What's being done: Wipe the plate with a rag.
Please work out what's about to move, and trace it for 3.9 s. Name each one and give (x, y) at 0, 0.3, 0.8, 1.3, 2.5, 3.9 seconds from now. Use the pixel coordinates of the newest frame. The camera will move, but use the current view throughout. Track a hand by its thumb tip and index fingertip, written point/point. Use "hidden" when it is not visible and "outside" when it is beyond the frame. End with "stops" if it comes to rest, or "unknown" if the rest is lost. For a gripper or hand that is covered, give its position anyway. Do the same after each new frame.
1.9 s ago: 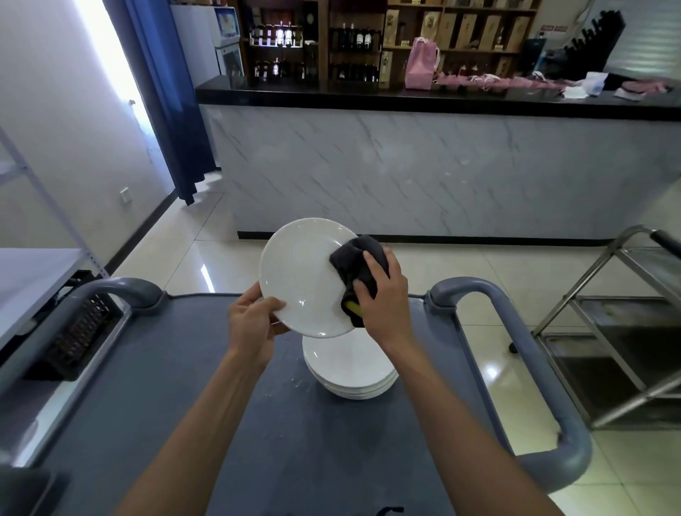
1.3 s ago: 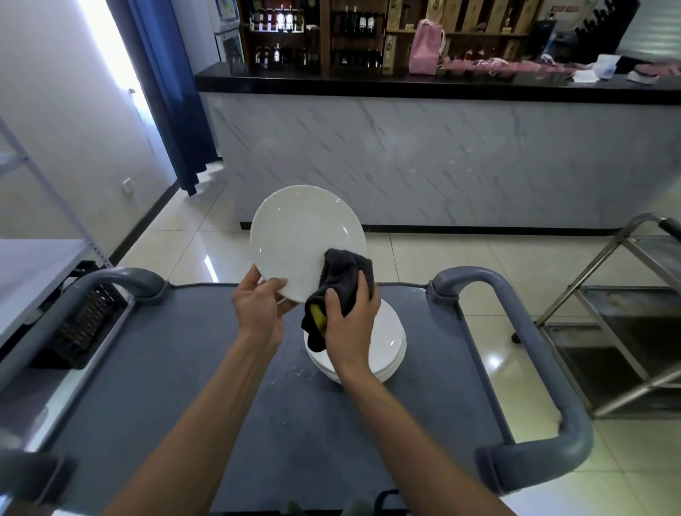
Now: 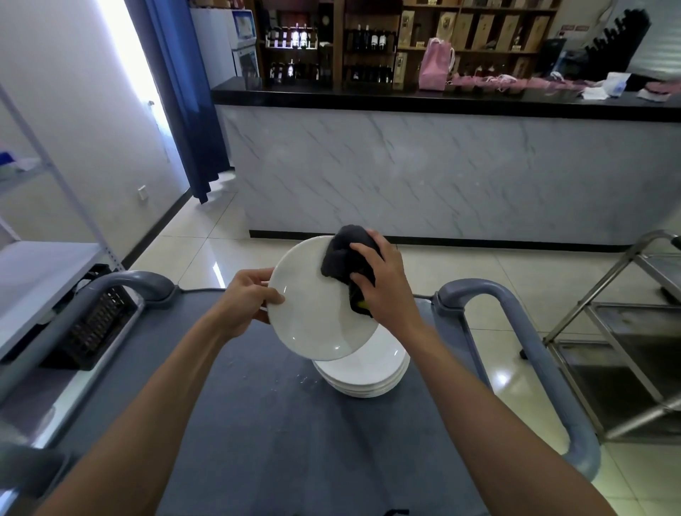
white round plate: (323, 298) (321, 311) (295, 295) (293, 293) (302, 307) (318, 270)
dark gray and yellow rag: (350, 261) (329, 262) (328, 259) (318, 268) (330, 298) (321, 309)
left hand: (279, 301)/(294, 277) (278, 305)/(299, 282) (255, 291)/(275, 265) (257, 286)/(273, 267) (289, 302)/(297, 306) (297, 291)/(302, 279)
right hand: (357, 276)/(354, 246) (339, 277)/(329, 249) (332, 272)/(336, 237) (338, 281)/(323, 253) (345, 303)/(330, 292) (335, 309)/(326, 285)

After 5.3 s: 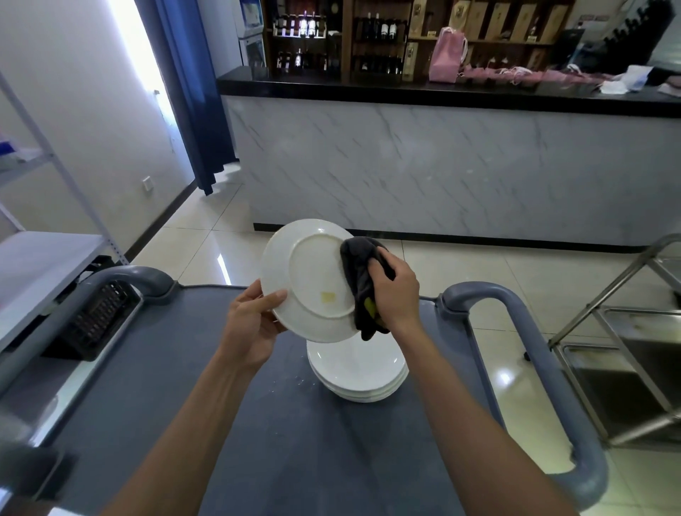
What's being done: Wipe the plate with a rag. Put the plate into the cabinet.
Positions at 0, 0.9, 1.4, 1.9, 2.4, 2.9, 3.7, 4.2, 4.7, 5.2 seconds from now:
white round plate: (316, 280) (311, 252) (330, 277) (332, 322) (274, 315) (270, 306) (354, 320) (351, 336) stops
dark gray and yellow rag: (363, 281) (316, 294) (375, 276) (333, 265) (297, 277) (294, 294) (411, 337) (403, 343) (385, 343) (316, 349)
left hand: (286, 295)/(290, 275) (280, 278)/(285, 260) (296, 286)/(305, 276) (312, 308)/(319, 295) (259, 312)/(264, 304) (240, 319)/(248, 312) (331, 345)/(350, 346) (331, 379)/(350, 367) (347, 368)/(349, 358) (302, 345)/(304, 322)
right hand: (370, 260)/(372, 248) (323, 299)/(323, 273) (383, 273)/(378, 258) (343, 263)/(332, 251) (305, 271)/(296, 257) (299, 286)/(291, 272) (420, 329)/(413, 315) (413, 337)/(406, 323) (397, 340)/(390, 327) (324, 338)/(319, 323)

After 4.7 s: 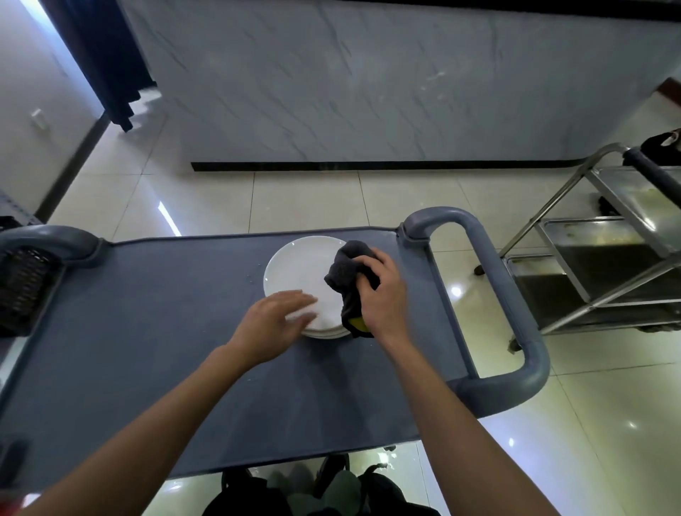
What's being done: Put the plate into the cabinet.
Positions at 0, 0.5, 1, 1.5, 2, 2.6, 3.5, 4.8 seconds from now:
white round plate: (309, 281) (309, 281) (309, 281) (309, 281) (309, 281) (309, 281) (321, 282) (345, 274)
dark gray and yellow rag: (350, 281) (271, 296) (187, 328) (193, 341) (206, 343) stops
small stack of white plates: (312, 294) (312, 294) (312, 294) (312, 294) (312, 294) (312, 294) (320, 288) (344, 280)
left hand: (312, 311)/(314, 300) (261, 294)/(260, 270) (175, 314)/(181, 296) (184, 328)/(188, 312) (195, 305)/(199, 290) (272, 276)/(263, 260) (285, 272)/(289, 270) (309, 271)/(312, 245)
right hand: (362, 276)/(353, 264) (285, 284)/(277, 268) (217, 311)/(204, 296) (215, 334)/(216, 315) (215, 311)/(224, 293) (332, 298)/(354, 277) (342, 295)/(365, 295) (379, 288)/(402, 262)

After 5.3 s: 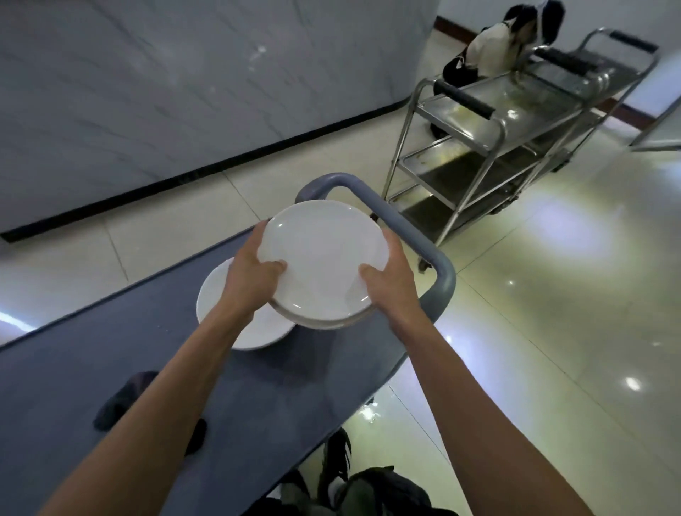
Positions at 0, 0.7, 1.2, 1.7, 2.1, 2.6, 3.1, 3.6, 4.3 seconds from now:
white round plate: (323, 259) (600, 325) outside outside outside hidden hidden hidden hidden
small stack of white plates: (323, 266) (597, 332) outside outside outside hidden hidden hidden hidden
left hand: (279, 260)/(281, 224) (547, 305)/(573, 273) outside outside outside unknown
right hand: (363, 261)/(387, 226) (644, 365)/(669, 331) outside outside outside unknown

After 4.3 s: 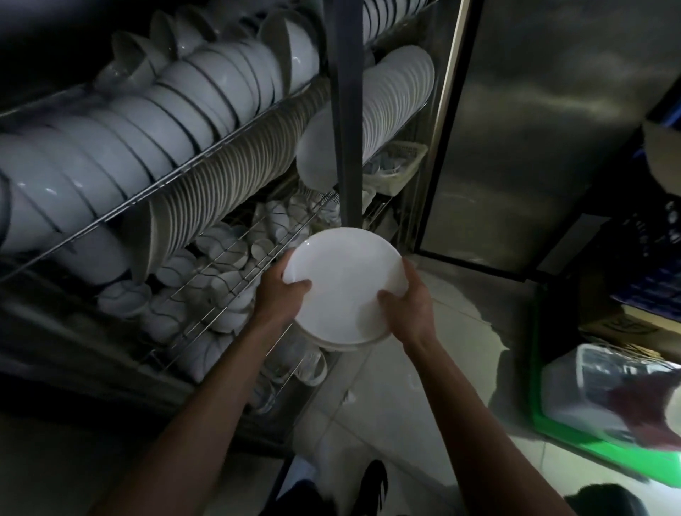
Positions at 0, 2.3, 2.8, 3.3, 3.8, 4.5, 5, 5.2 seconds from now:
white round plate: (345, 285) hidden (286, 183) (283, 183) stops
small stack of white plates: (345, 291) hidden (292, 179) stops

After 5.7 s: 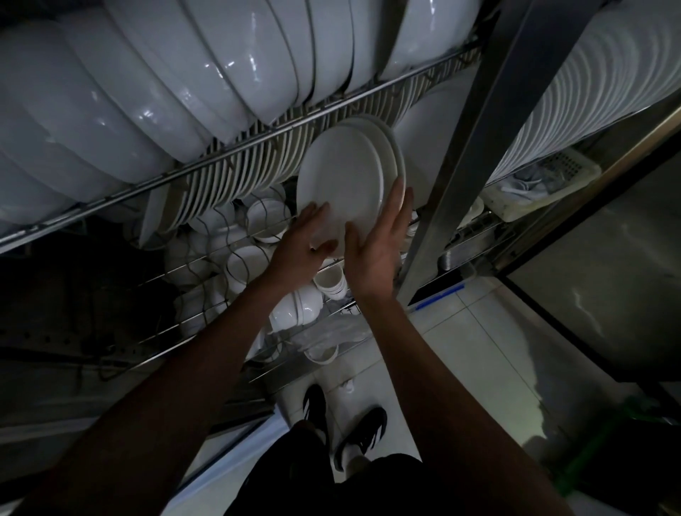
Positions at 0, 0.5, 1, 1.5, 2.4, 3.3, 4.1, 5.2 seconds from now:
left hand: (333, 244)/(325, 205) (328, 244)/(329, 220) (329, 250)/(337, 224) (348, 286)/(359, 260) outside unknown
right hand: (353, 223)/(400, 181) (362, 224)/(393, 186) (369, 247)/(392, 213) (392, 301)/(396, 278) outside unknown

